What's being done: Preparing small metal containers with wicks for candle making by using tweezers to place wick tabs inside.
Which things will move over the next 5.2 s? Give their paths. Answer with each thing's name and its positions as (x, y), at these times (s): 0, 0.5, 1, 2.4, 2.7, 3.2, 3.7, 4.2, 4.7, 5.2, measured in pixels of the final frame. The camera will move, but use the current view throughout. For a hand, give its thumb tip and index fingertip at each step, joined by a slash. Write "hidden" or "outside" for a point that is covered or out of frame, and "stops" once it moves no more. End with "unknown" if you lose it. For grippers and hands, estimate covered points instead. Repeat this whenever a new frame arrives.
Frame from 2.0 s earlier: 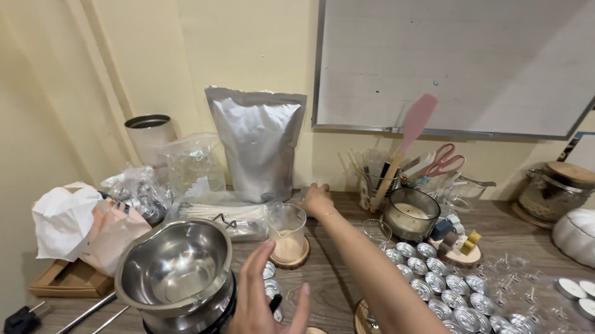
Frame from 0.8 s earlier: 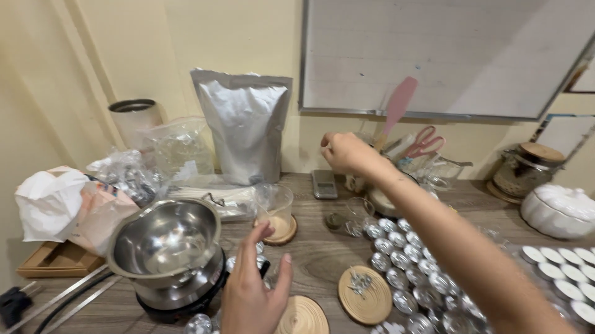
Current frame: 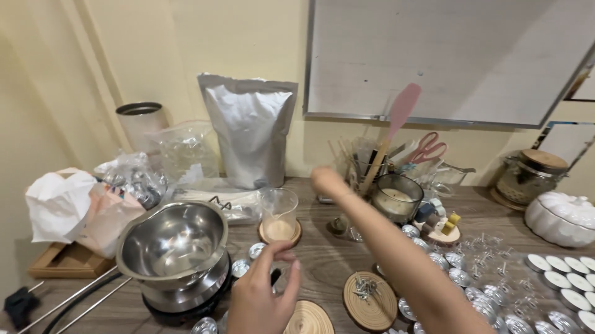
black tweezers: (275, 276) (278, 291) (373, 236) (364, 199) (355, 199) (348, 196) (355, 230) (412, 262) (418, 298) (407, 253)
small clear glass beaker: (362, 216) (362, 216) (362, 216) (357, 220) (348, 221) (356, 235) (340, 273) (345, 294) (367, 291) (368, 258)
left hand: (293, 265)/(283, 241) (243, 248)/(282, 225) outside/(321, 275) outside/(320, 282) outside/(322, 284) outside/(323, 283) (339, 309)/(322, 248) (358, 318)/(342, 273) (371, 309)/(369, 256) (355, 264)/(352, 256)
right hand: (319, 183)/(318, 182) (295, 275)/(298, 275) (354, 249)/(352, 247) (360, 226)/(365, 192) (348, 225)/(356, 194) (338, 219)/(347, 189) (349, 264)/(352, 249) (398, 266)/(387, 278) (398, 280)/(383, 297) (397, 270)/(378, 246)

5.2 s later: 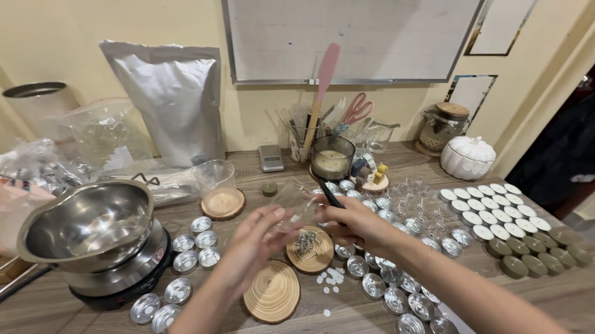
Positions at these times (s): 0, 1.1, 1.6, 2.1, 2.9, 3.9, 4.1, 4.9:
black tweezers: (332, 198) (288, 138) (284, 141) (277, 147) (395, 110) (385, 143) (401, 139) (296, 158)
small silver digital scale: (271, 158) (259, 156) (255, 157) (260, 158) (257, 153) stops
small clear glass beaker: (297, 208) (278, 140) (272, 143) (278, 141) stops
olive green tealight candle: (270, 188) (270, 188) (270, 188) (270, 188) (270, 188) (263, 188) (266, 189) (256, 206)
clear plastic box of wicks: hidden hidden hidden hidden (373, 144) (368, 154) (382, 150) (279, 175)
left hand: (284, 214)/(285, 210) (259, 172)/(253, 171) (260, 171)/(250, 172) (259, 171)/(252, 171) (263, 168)/(255, 144) (268, 197)/(251, 185) (270, 199)/(256, 186) (265, 217)/(255, 198)
right hand: (323, 213)/(310, 198) (267, 146)/(280, 155) (271, 152)/(285, 154) (276, 151)/(283, 157) (383, 114)/(380, 118) (377, 164)/(380, 148) (391, 161)/(398, 139) (291, 183)/(298, 157)

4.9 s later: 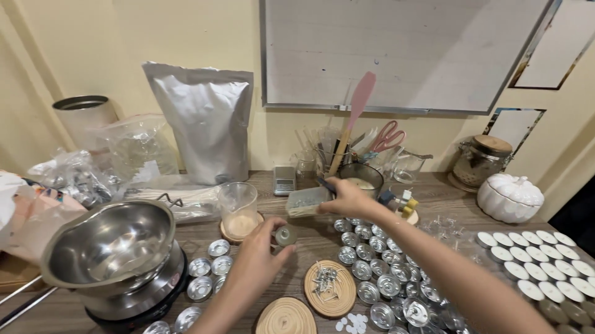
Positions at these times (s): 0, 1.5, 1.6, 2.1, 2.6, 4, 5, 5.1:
black tweezers: (326, 186) (418, 204) (415, 203) (413, 202) (412, 196) (413, 180) (408, 184) (406, 184)
olive green tealight candle: (284, 236) (290, 226) (292, 223) (292, 219) (293, 223) (319, 236) (312, 231) (312, 231)
wood slice with small colored figurines: (403, 210) (396, 213) (395, 212) (395, 211) (395, 200) (392, 191) stops
left hand: (294, 249)/(284, 227) (300, 240)/(287, 217) (302, 234)/(291, 214) (301, 231)/(288, 211) (301, 235)/(289, 213) (327, 249)/(315, 219) (320, 247)/(307, 215) (321, 246)/(308, 215)
right hand: (320, 212)/(328, 184) (406, 227)/(409, 209) (404, 228)/(409, 211) (398, 228)/(404, 212) (391, 215)/(415, 215) (412, 188)/(409, 173) (397, 195)/(404, 187) (394, 195)/(403, 188)

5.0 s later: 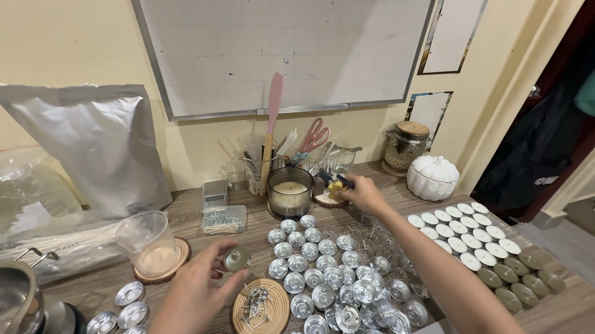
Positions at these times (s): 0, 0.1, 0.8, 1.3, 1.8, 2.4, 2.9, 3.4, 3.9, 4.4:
black tweezers: (346, 182) (343, 182) (356, 174) (357, 177) (346, 216) (437, 261) outside (580, 288) (532, 273) (375, 304)
olive green tealight candle: (237, 259) (237, 259) (242, 261) (241, 265) (284, 262) (424, 268) (585, 299) (561, 301) outside hidden
left hand: (251, 273)/(235, 239) (252, 272)/(236, 239) (254, 277)/(239, 244) (253, 278)/(239, 244) (292, 280)/(277, 239) (398, 316)/(367, 238) (401, 300)/(383, 260) (365, 302)/(350, 263) (244, 317)/(245, 277) outside
right hand: (336, 195)/(343, 185) (334, 195)/(342, 186) (346, 186)/(348, 174) (346, 191)/(352, 181) (327, 237)/(318, 222) (413, 283)/(417, 254) (573, 295)/(575, 277) (545, 296)/(574, 277) (534, 249)/(492, 259) (341, 312)/(329, 301)

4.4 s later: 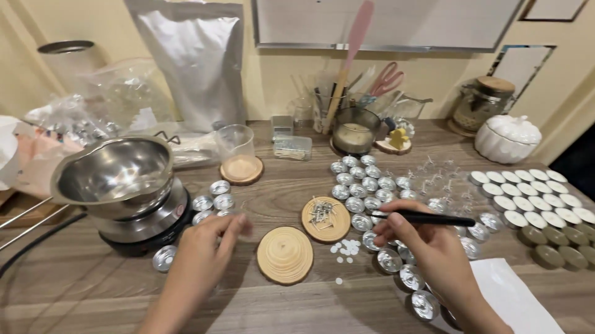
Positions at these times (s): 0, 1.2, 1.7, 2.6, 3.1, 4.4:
black tweezers: (426, 218) (383, 220) (358, 250) (351, 262) (347, 260) (354, 251)
aluminum tealight cup: hidden (293, 221) (305, 231) (306, 239) stops
left hand: (242, 225)/(245, 229) (307, 236)/(295, 204) (314, 248)/(305, 218) (314, 255)/(304, 226) stops
right hand: (394, 218)/(382, 213) (351, 224)/(357, 204) (329, 250)/(336, 236) (321, 258)/(327, 243) (317, 258)/(327, 243) (322, 254)/(326, 241)

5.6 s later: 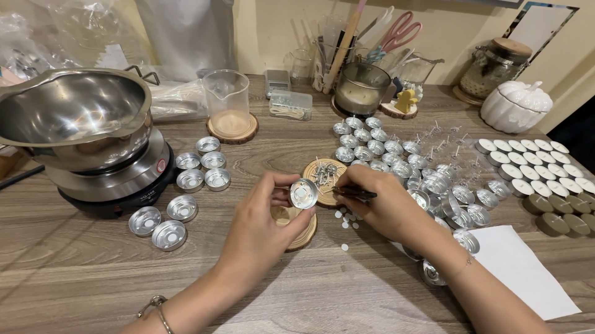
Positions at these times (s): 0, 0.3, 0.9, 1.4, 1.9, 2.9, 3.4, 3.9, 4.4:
black tweezers: (355, 193) (385, 173) (361, 191) (363, 192) (364, 194) (388, 169) (391, 166) (441, 141) (398, 160)
aluminum tealight cup: (304, 194) (307, 198) (314, 197) (310, 196) (311, 197) (309, 196) (350, 199) hidden hidden
aluminum tealight cup: (217, 179) (217, 179) (217, 179) (217, 179) (217, 179) (217, 179) (217, 179) (213, 180) (261, 178)
wick with metal tab: hidden (329, 176) (313, 196) (310, 196) (311, 197) (309, 196) (350, 199) hidden hidden
left hand: (313, 211)/(296, 184) (316, 215)/(301, 191) (321, 216)/(305, 190) (321, 216)/(302, 189) (318, 217)/(302, 187) (318, 216)/(303, 185) (334, 242)/(317, 191) (218, 186)/(207, 172) (271, 192)/(265, 184)
right hand: (338, 200)/(343, 190) (352, 184)/(355, 178) (335, 204)/(333, 194) (335, 204)/(336, 194) (334, 206)/(336, 197) (361, 179)/(356, 182) (359, 190)/(355, 186) (430, 153)/(441, 157) (377, 157)/(362, 172)

